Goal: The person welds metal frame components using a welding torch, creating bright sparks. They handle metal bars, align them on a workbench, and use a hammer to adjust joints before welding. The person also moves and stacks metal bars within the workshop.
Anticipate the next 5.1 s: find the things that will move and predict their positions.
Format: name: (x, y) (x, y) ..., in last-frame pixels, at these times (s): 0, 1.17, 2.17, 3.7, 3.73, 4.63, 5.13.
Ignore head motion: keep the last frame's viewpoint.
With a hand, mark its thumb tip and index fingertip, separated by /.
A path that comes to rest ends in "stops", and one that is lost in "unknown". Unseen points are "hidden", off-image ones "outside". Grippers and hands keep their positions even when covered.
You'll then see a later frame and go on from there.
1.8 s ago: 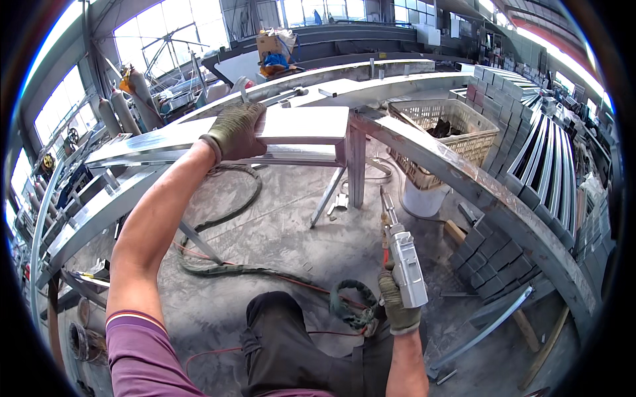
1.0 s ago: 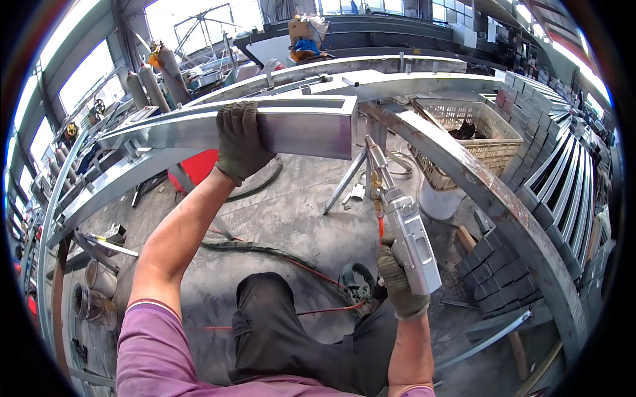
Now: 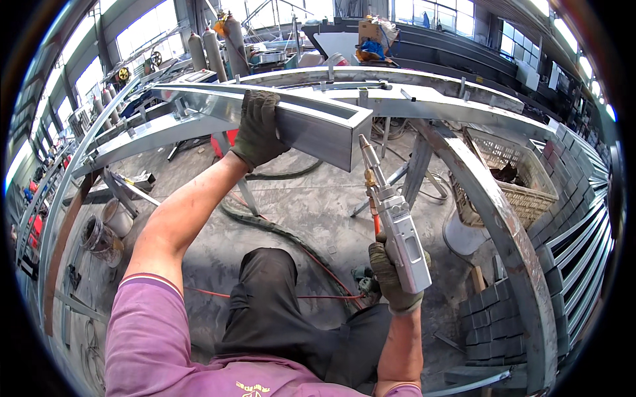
silver handheld welding torch: (399, 230) (397, 226) (392, 227) (390, 231) (390, 232) (389, 234) (387, 236)
right hand: (372, 251)/(381, 238) (369, 246)/(376, 237) (362, 245)/(370, 240) (362, 247)/(370, 240) (361, 247)/(370, 239) (364, 248)/(368, 248) (364, 249)/(368, 249)

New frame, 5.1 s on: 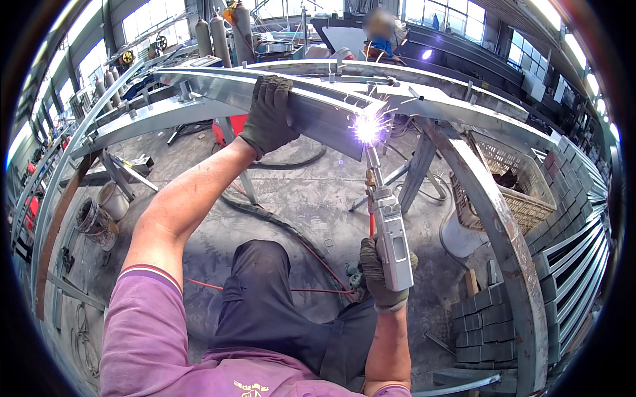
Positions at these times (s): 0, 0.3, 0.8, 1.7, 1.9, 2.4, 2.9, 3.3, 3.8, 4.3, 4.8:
silver handheld welding torch: (391, 231) (391, 232) (389, 233) (387, 236) (386, 236) (385, 238) (385, 240) (383, 241) stops
right hand: (366, 243)/(371, 243) (365, 245)/(370, 244) (365, 247)/(369, 246) (364, 252)/(369, 246) (363, 254)/(367, 247) (362, 252)/(367, 249) (362, 252)/(367, 251) (360, 255)/(366, 255) stops

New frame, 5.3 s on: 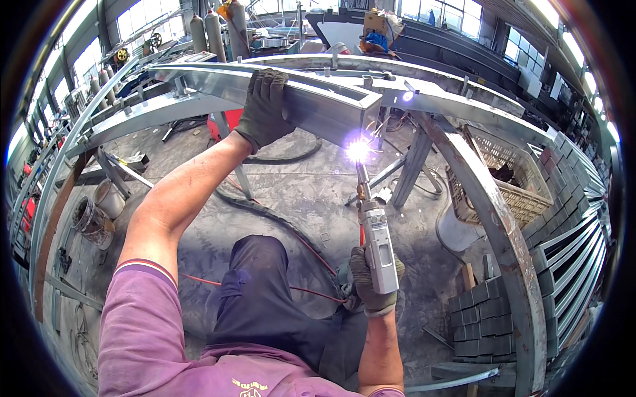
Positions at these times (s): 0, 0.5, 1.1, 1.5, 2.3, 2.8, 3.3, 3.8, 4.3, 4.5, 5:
long narrow metal frame: (237, 84) (238, 85) (233, 83) (252, 87) (248, 85) (228, 82) (253, 83) (230, 74) (228, 85) (211, 87) (203, 90)
silver handheld welding torch: (378, 239) (378, 240) (387, 225) (403, 211) (547, 127) (553, 204) (547, 220) (544, 215) (538, 220) stops
left hand: (292, 111)/(286, 76) (296, 110)/(287, 75) (294, 113)/(285, 76) (296, 106)/(285, 73) (277, 140)/(283, 126) (241, 138)/(255, 124) (260, 133)/(273, 124) (254, 133)/(265, 125) (275, 147)/(291, 138) (277, 131)/(302, 118) (188, 88)/(196, 81)
right hand: (358, 251)/(361, 252) (356, 253)/(361, 256) (367, 241)/(373, 240) (384, 234)/(391, 229) (497, 233)/(496, 244) (525, 230)/(529, 233) (516, 260)/(515, 271) (513, 260)/(516, 269) outside (285, 357)/(294, 366) (240, 122)/(222, 130)

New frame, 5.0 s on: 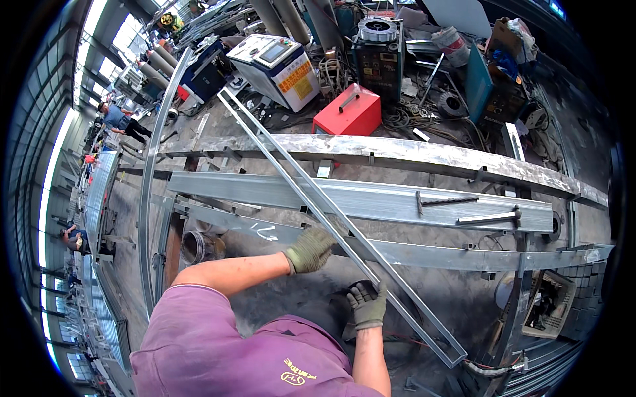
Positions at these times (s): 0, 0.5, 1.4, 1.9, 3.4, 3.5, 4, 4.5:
long narrow metal frame: (338, 228) (352, 256) (356, 348) (358, 347) outside outside outside hidden
left hand: (329, 252)/(336, 240) (325, 217)/(337, 200) (337, 260)/(343, 255) (356, 309)/(361, 301) outside outside unknown
right hand: (384, 284)/(367, 283) (389, 296)/(382, 295) (373, 391)/(366, 386) (366, 390)/(361, 386) outside outside unknown

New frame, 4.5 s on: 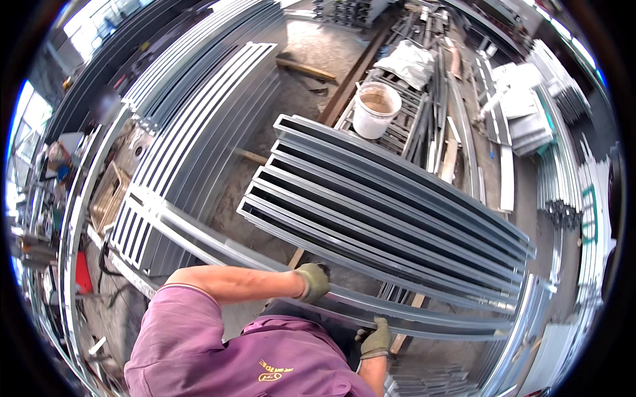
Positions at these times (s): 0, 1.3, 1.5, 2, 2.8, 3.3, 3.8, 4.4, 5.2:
long narrow metal frame: (323, 298) (415, 239) (415, 246) (419, 233) (413, 223) (380, 194) hidden hidden hidden
left hand: (314, 294)/(313, 292) (436, 241)/(434, 241) (431, 230)/(426, 230) (430, 217)/(429, 212) (422, 211)/(421, 198) (300, 352)/(298, 351) (339, 376)/(339, 374) (374, 357)/(377, 355) outside
right hand: (379, 317)/(372, 319) (472, 263)/(465, 267) (467, 252)/(462, 254) (463, 238)/(459, 243) (470, 235)/(463, 243) (436, 245)/(435, 257) (316, 248)/(320, 242) (268, 285)/(273, 279) (256, 377)/(257, 369)

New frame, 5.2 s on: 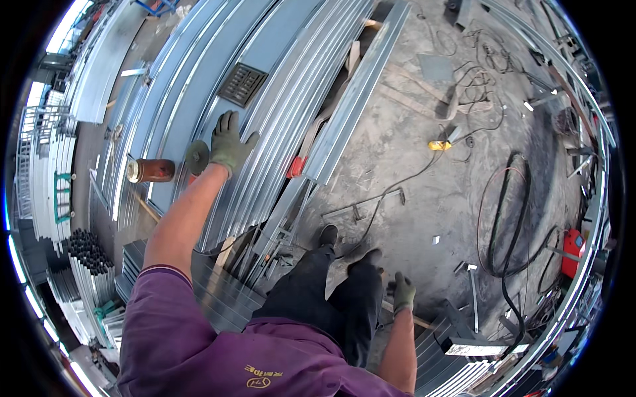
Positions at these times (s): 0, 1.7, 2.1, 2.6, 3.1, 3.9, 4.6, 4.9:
curved galvanized metal bars: (356, 94) (351, 120) (377, 104) (450, 128) (498, 195) (542, 149) (592, 199) (603, 200)
left hand: (256, 134)/(233, 112) (224, 158)/(198, 123) (249, 148)/(238, 117) (296, 162)/(274, 139) (458, 168)/(447, 179) (474, 145)/(473, 158) (589, 179)/(591, 193) (599, 186)/(599, 201)
right hand: (398, 272)/(394, 277) (329, 163)/(332, 165) (359, 170)/(359, 173) (432, 230)/(427, 231) (470, 321)/(464, 320) (521, 323)/(520, 319) (569, 283)/(570, 278) (566, 293)/(569, 290)

